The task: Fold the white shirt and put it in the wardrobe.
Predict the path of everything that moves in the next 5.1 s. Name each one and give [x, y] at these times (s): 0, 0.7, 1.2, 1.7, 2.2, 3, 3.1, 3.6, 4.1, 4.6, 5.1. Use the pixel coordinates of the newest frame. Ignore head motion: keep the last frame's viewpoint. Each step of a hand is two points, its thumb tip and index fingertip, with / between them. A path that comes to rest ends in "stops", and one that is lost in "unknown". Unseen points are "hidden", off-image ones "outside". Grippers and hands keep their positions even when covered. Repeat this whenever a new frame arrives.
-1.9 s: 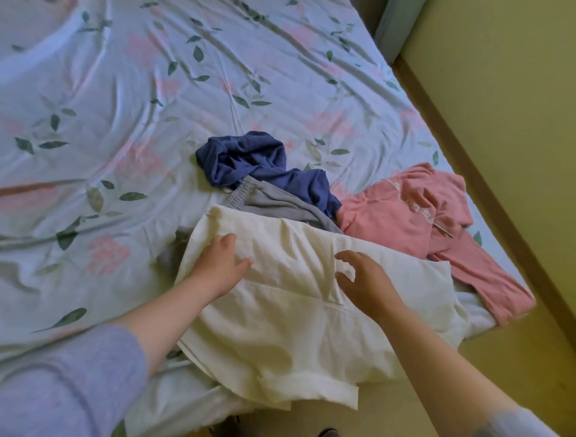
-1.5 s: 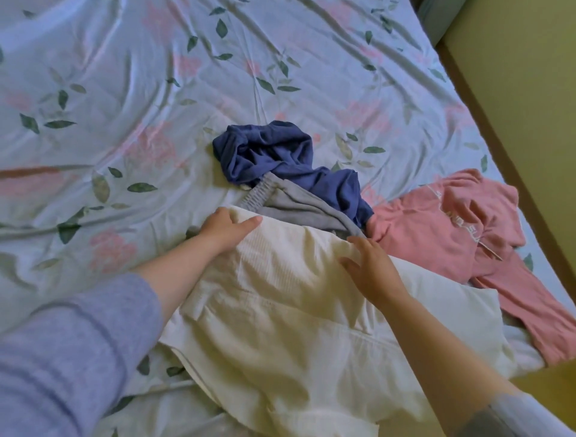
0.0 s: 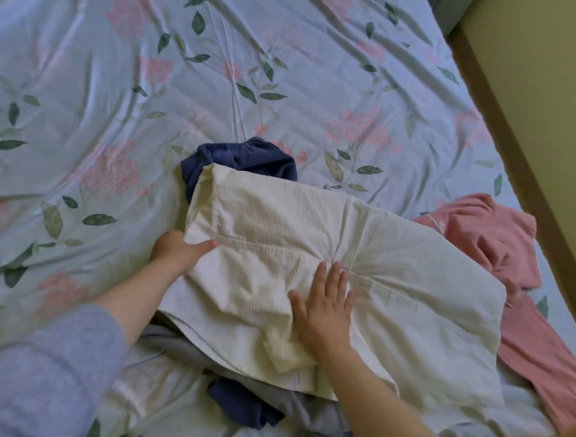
white shirt: [347, 279] [339, 290] [342, 296] [379, 309] [411, 321] [381, 317] [383, 314] [378, 310] [378, 309] [395, 302] [382, 308]
left hand: [218, 238]/[191, 248] [207, 254]/[196, 245] [210, 245]/[202, 230] [331, 248]/[345, 227] [485, 348]/[472, 336] [386, 308]/[377, 308] [390, 307]/[382, 307] [434, 326]/[425, 327] [454, 352]/[454, 346] [533, 391]/[516, 363] [447, 352]/[458, 358]
right hand: [296, 288]/[328, 261] [283, 360]/[326, 338] [308, 338]/[308, 334] [404, 344]/[404, 326] [547, 373]/[535, 361] [478, 266]/[478, 278] [496, 257]/[498, 265] [475, 314]/[477, 327] [520, 313]/[498, 320] [524, 294]/[510, 286] [503, 336]/[499, 338]

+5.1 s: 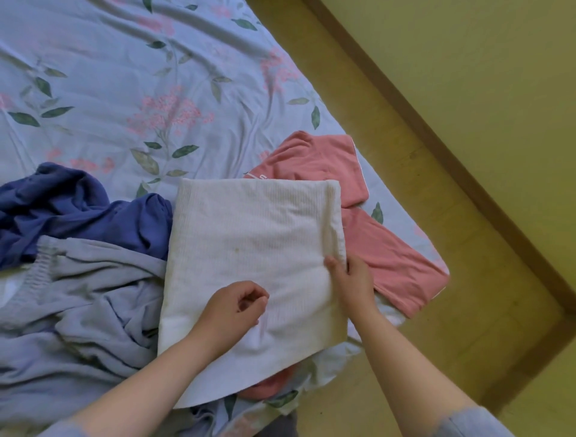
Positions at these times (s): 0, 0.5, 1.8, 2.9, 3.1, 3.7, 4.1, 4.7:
white shirt: [254, 275] [255, 278] [218, 341] [199, 376] [212, 343] [208, 347] [203, 351] [218, 341]
left hand: [264, 299]/[270, 301] [208, 278]/[203, 270] [110, 315]/[125, 285] [112, 351]/[121, 322] [149, 310]/[120, 278] [164, 366]/[131, 275] [177, 357]/[140, 277] [205, 340]/[190, 294]
right hand: [328, 259]/[328, 261] [314, 260]/[332, 258] [328, 290]/[337, 289] [297, 315]/[308, 308] [296, 291]/[312, 272] [280, 308]/[292, 261] [206, 335]/[218, 292] [232, 317]/[251, 277]

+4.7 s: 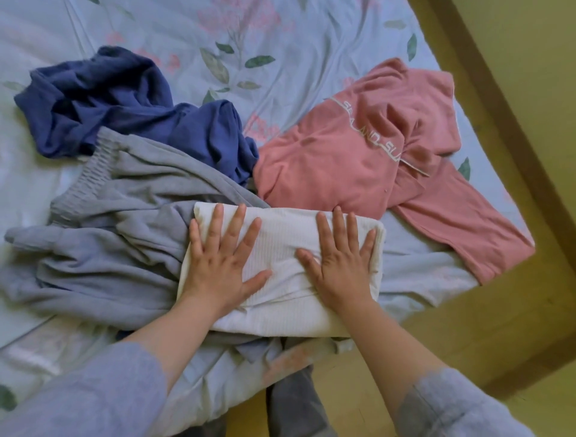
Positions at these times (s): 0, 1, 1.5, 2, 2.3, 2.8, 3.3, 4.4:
white shirt: [281, 270] [285, 285] [280, 303] hidden hidden hidden hidden hidden
left hand: [268, 267]/[254, 219] [295, 267]/[277, 217] [279, 273]/[274, 272] unknown
right hand: [301, 248]/[321, 213] [332, 285]/[354, 266] [321, 300]/[355, 274] unknown

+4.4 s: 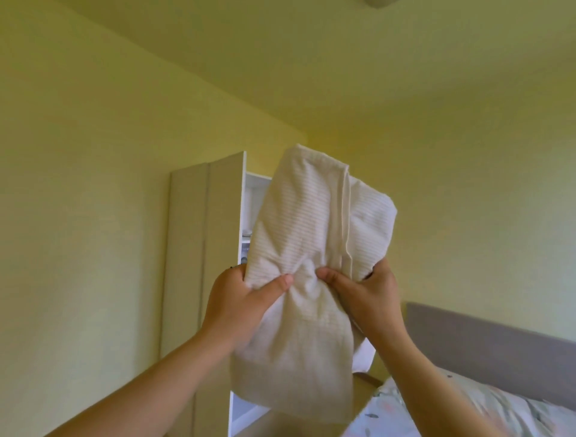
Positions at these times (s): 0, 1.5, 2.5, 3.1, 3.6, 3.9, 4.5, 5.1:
white shirt: [306, 279] [208, 266] [266, 270] [309, 261] [321, 253] [309, 245] [290, 237] [276, 224]
left hand: [290, 277]/[283, 271] [200, 264]/[200, 262] [248, 259]/[250, 263] [295, 254]/[296, 258] [313, 248]/[312, 251] [304, 243]/[303, 245] [285, 236]/[285, 237] [269, 222]/[269, 223]
right hand: [316, 272]/[346, 252] [213, 262]/[233, 256] [259, 259]/[271, 255] [305, 253]/[316, 250] [320, 247]/[329, 243] [310, 241]/[319, 237] [289, 234]/[294, 231] [275, 220]/[279, 217]

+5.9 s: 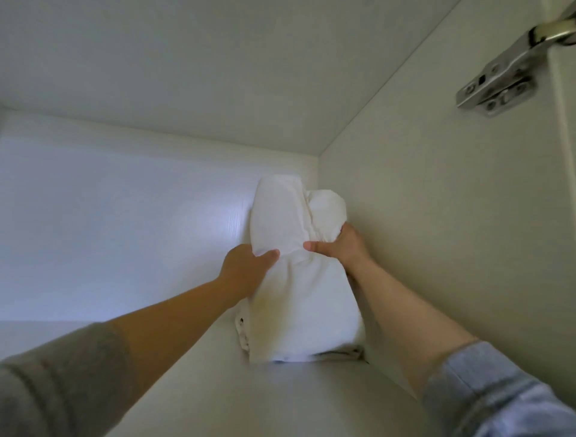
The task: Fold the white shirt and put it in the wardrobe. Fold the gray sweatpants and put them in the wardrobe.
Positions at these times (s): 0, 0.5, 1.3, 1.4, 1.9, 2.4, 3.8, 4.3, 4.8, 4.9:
white shirt: [299, 268] [287, 320] [287, 320] [287, 320] [287, 320] hidden hidden hidden hidden hidden
left hand: [274, 247]/[263, 259] [269, 266]/[254, 261] [212, 296]/[203, 260] [161, 388]/[147, 323] unknown
right hand: [304, 245]/[327, 229] [299, 252]/[318, 241] [335, 304]/[339, 279] [347, 387]/[351, 343] unknown

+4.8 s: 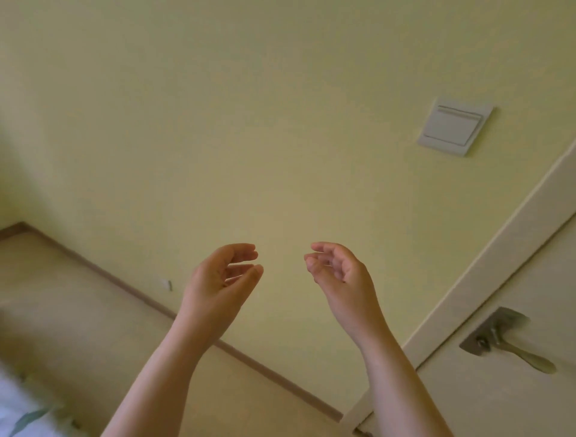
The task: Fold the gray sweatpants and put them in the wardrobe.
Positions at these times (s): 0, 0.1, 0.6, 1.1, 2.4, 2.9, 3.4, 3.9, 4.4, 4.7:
left hand: [258, 267]/[258, 247] [242, 246]/[240, 229] [175, 201]/[169, 189] [59, 213]/[46, 205] outside outside outside outside outside outside
right hand: [308, 257]/[309, 248] [285, 239]/[287, 231] [205, 189]/[203, 183] [94, 195]/[88, 191] outside outside outside outside outside outside

